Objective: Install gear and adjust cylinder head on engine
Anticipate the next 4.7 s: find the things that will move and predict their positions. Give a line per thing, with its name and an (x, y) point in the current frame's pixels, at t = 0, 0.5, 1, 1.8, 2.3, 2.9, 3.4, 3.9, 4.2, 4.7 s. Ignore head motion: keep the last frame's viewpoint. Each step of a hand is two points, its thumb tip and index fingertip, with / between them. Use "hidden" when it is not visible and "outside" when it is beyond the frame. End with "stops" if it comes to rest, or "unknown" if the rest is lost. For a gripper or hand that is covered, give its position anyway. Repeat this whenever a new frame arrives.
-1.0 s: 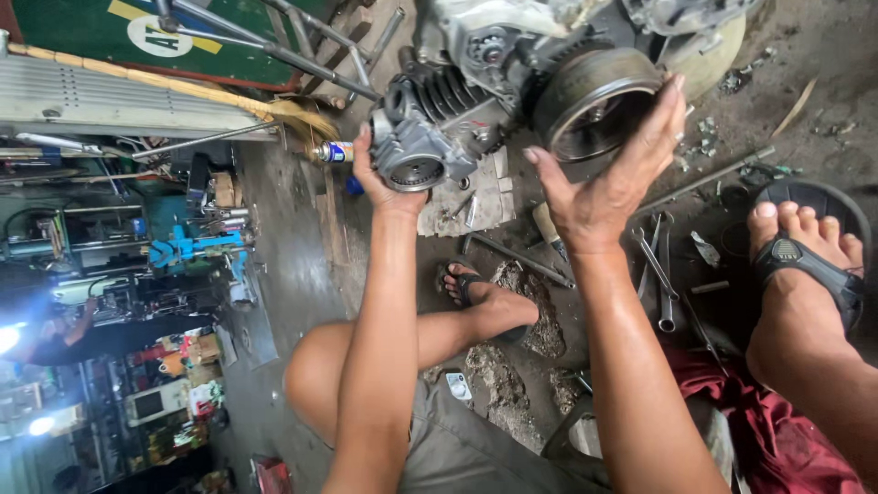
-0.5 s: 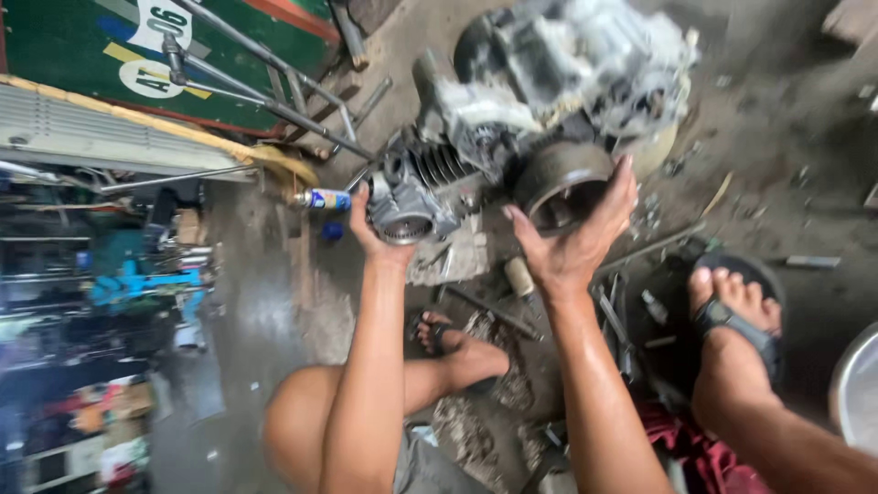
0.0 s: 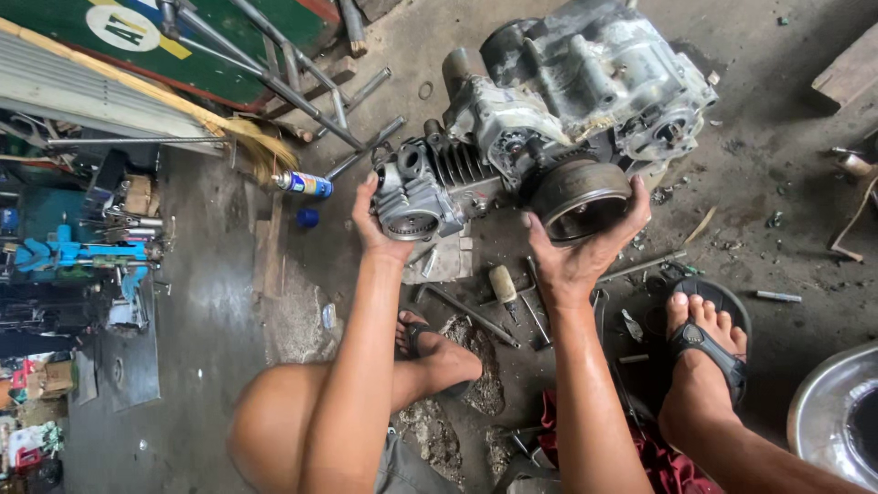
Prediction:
round metal flywheel: (582, 200) (581, 205) (590, 181) (570, 146) (578, 159) (606, 189) (537, 212) (530, 204) (550, 195) (555, 204)
left hand: (375, 178)/(391, 168) (352, 199)/(378, 170) (371, 189)/(390, 175) (358, 153)/(372, 149) (361, 161)/(379, 159) (388, 200)/(410, 185) (416, 241)/(371, 176) stops
right hand: (520, 216)/(644, 179) (631, 211)/(608, 238) (620, 213)/(618, 229) (629, 162)/(626, 202) (627, 175)/(630, 203) (654, 205)/(652, 185) (489, 224)/(568, 184) (496, 210)/(552, 178) (511, 192)/(590, 169) (536, 215)/(607, 199)

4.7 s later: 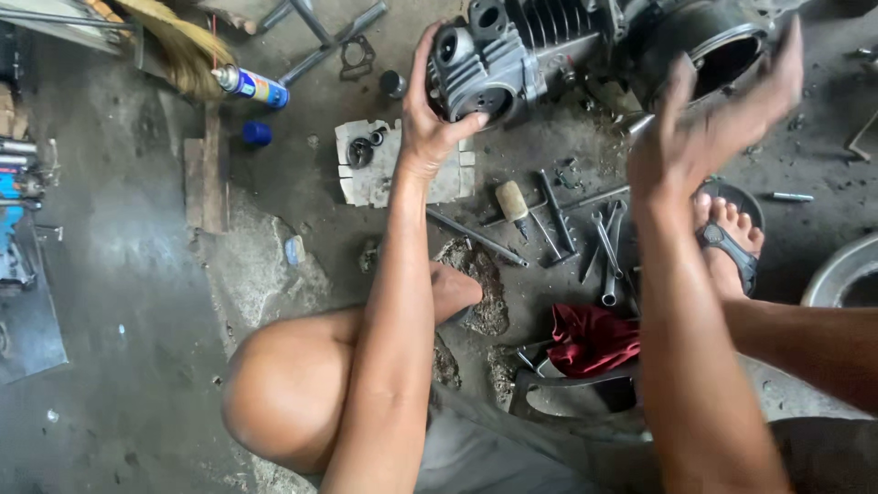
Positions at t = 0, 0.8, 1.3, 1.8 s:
wooden-handled screwdriver: (513, 204) (506, 196) (490, 162) (498, 140)
right hand: (687, 62)/(797, 31) (504, 185)/(504, 196) (485, 155)/(486, 172) (502, 136)/(507, 127)

